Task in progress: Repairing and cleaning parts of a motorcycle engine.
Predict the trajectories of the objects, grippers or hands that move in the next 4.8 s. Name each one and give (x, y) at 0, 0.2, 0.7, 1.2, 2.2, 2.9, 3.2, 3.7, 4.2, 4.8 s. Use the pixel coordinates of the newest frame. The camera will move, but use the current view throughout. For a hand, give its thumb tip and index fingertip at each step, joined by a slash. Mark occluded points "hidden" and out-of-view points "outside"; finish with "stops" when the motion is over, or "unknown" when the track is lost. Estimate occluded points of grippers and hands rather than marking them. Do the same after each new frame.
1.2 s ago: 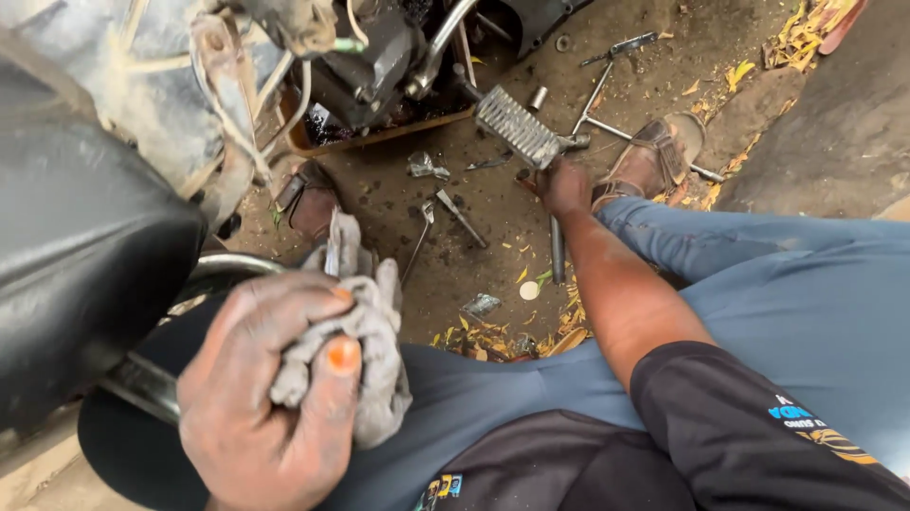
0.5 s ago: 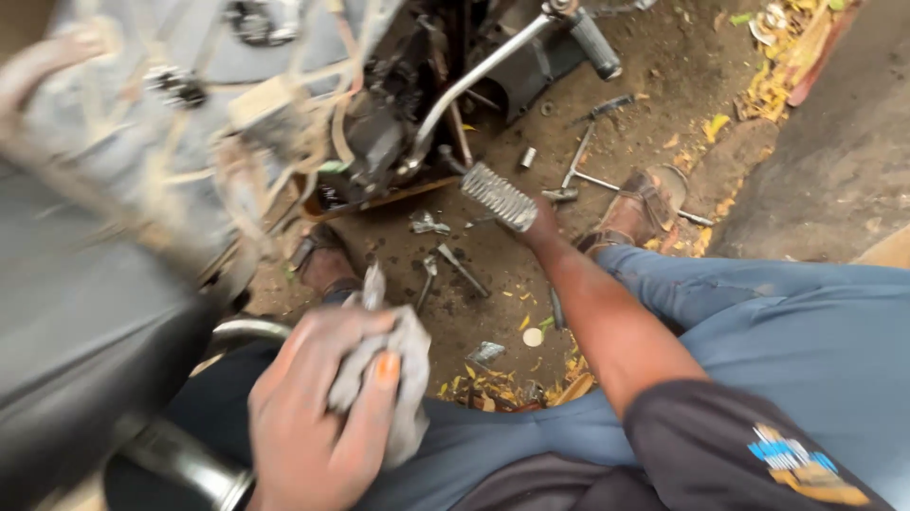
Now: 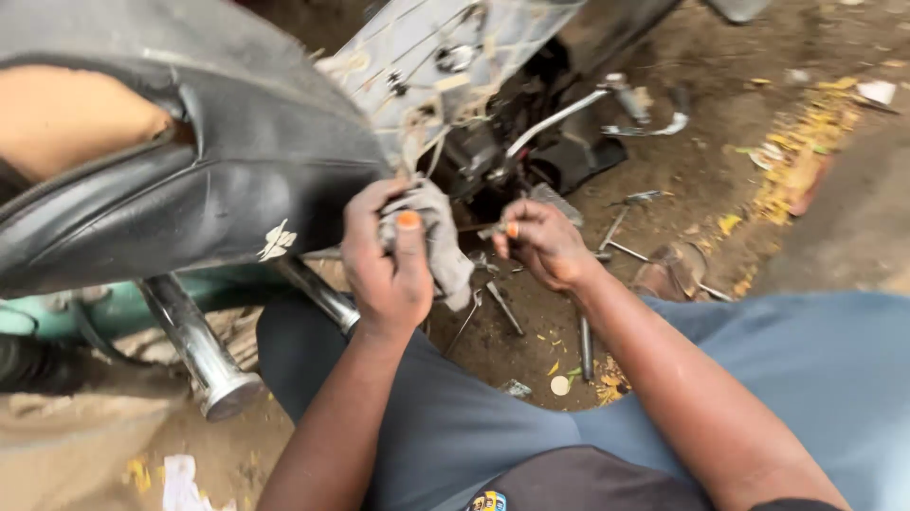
grey cloth rag: (434, 241) (448, 267) (419, 325) (482, 309) (508, 361) (513, 343) (519, 350) (517, 311) (519, 291) (507, 296)
small metal bolt: (491, 230) (485, 244) (466, 298) hidden hidden hidden hidden (522, 157) hidden hidden
left hand: (413, 216)/(400, 186) (429, 265)/(416, 225) (366, 249)/(393, 249) (468, 302)/(479, 293) (476, 318)/(483, 307) (471, 299)/(474, 296) (508, 281)/(507, 256) (509, 275)/(508, 255) (525, 265)/(521, 252) (518, 269)/(511, 248)
right hand: (505, 231)/(498, 229) (452, 246)/(442, 243) (486, 308)/(493, 300) (500, 300)/(500, 261) (512, 311)/(496, 295) (492, 296)/(485, 277) (527, 225)/(520, 216) (530, 160)/(527, 158) (515, 159)/(513, 152) (513, 159)/(513, 147)

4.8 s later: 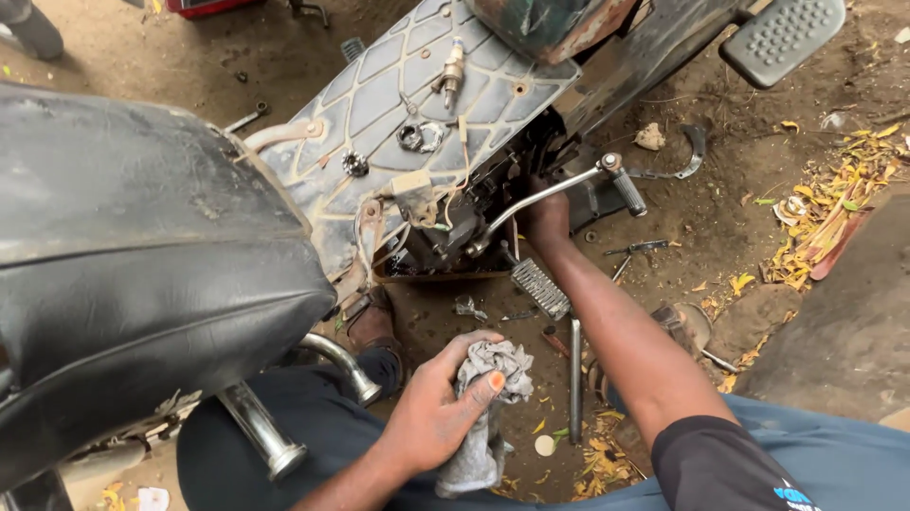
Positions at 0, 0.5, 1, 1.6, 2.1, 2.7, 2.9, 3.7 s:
grey cloth rag: (486, 405) (488, 402) (471, 382) (348, 425) (449, 422) (446, 439) hidden hidden
left hand: (502, 377)/(498, 339) (502, 380)/(499, 343) (482, 367)/(463, 340) (340, 432)/(331, 368) (308, 411)/(354, 354) (424, 386)/(475, 360) unknown
right hand: (519, 197)/(520, 185) (511, 196)/(518, 163) (590, 208)/(592, 202) (399, 437)/(357, 426) outside/(321, 449) outside outside (737, 453)/(752, 407)

